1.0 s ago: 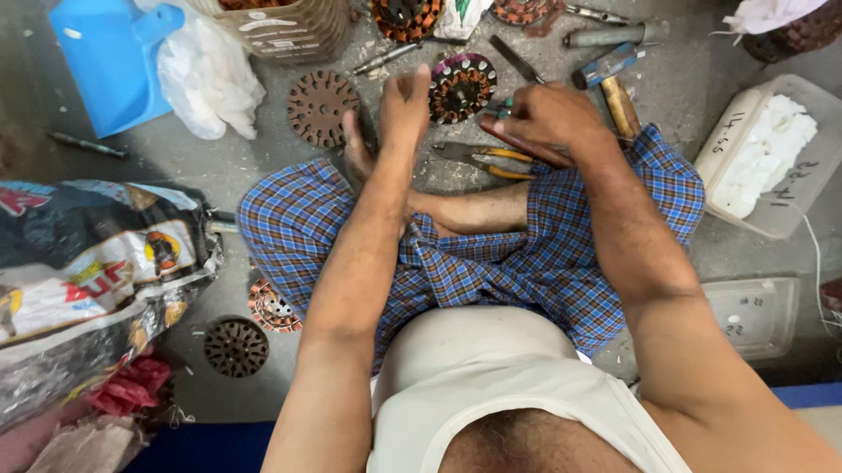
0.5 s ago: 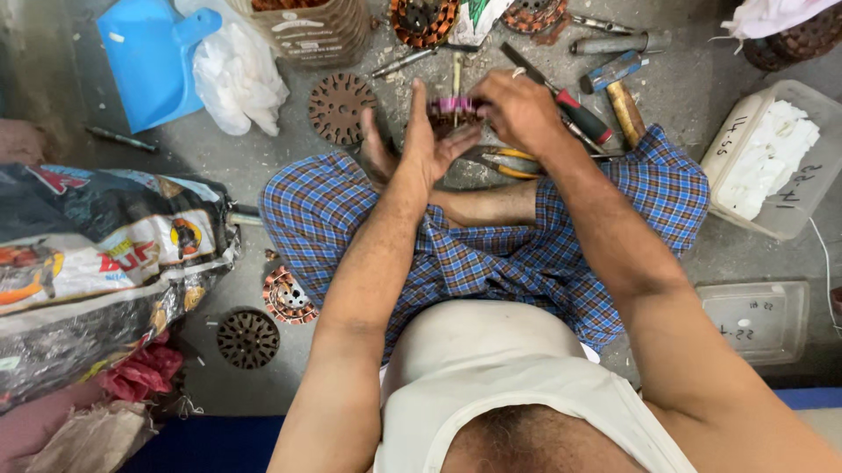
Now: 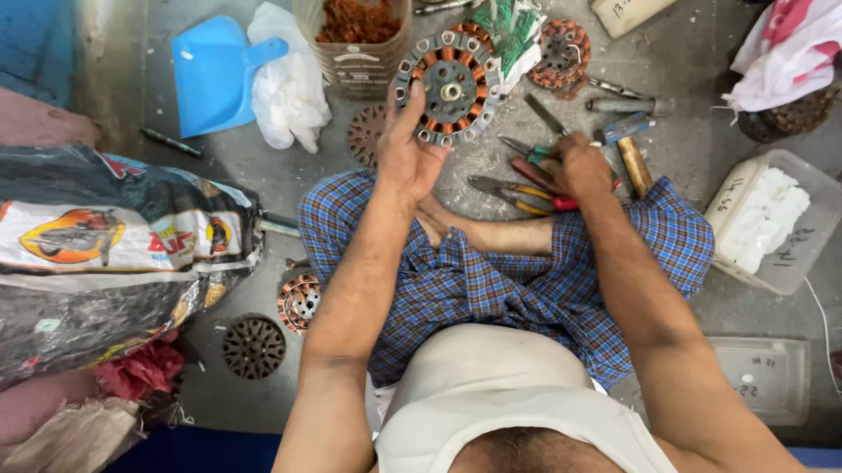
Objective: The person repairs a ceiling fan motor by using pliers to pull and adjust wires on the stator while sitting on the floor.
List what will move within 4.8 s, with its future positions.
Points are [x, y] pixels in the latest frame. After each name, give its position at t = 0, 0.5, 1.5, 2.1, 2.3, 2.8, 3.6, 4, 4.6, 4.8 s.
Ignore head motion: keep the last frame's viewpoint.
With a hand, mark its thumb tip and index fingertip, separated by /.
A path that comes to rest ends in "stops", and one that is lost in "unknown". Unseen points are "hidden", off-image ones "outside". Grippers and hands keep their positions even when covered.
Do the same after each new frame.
fan stator with copper coils and shaft: [447, 89] [425, 103] [452, 118] [462, 129] [460, 125] [440, 112] [426, 103] [433, 105] [438, 101] [451, 115]
teal-handled pliers: [534, 152] [547, 144] [519, 167] [499, 211] [503, 205] [490, 178] [504, 101] [505, 153] [479, 162] [493, 169]
left hand: [416, 90]/[416, 65] [405, 100]/[392, 84] [435, 109]/[425, 93] [440, 120]/[439, 93] [442, 115]/[440, 94] [422, 99]/[401, 104] [405, 94]/[401, 86] [415, 97]/[399, 93] [419, 100]/[410, 86] [441, 108]/[428, 91]
right hand: [542, 162]/[555, 150] [537, 157]/[562, 144] [510, 179]/[525, 188] [525, 193]/[508, 228] [522, 184]/[495, 196] [482, 199]/[506, 182] [498, 123]/[499, 127] [503, 172]/[515, 173] [485, 161]/[480, 186] [481, 181]/[497, 195]

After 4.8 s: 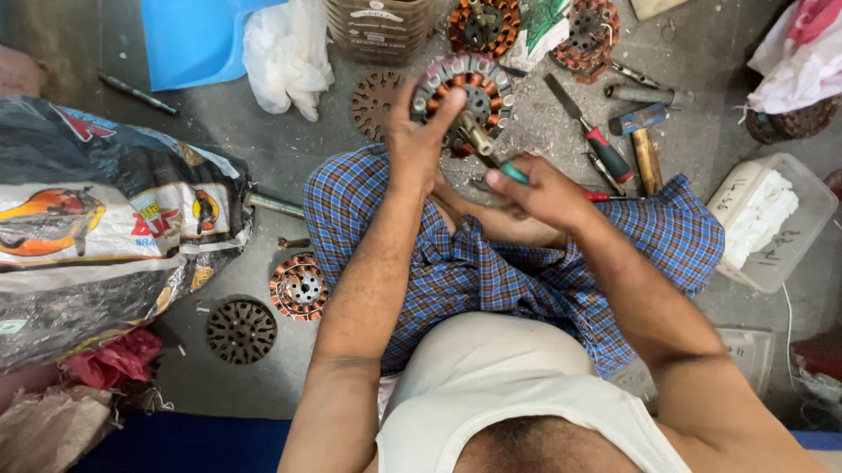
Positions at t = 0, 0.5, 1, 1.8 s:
fan stator with copper coils and shaft: [462, 104] [420, 86] [417, 81] [477, 109]
teal-handled pliers: [503, 166] [563, 7] [519, 98] [511, 179]
left hand: [456, 97]/[439, 76] [405, 75]/[392, 71] [396, 67]/[382, 58] [478, 97]/[468, 79]
right hand: [490, 178]/[503, 192] [527, 50]/[550, 46] [510, 118]/[510, 122] [496, 202]/[502, 193]

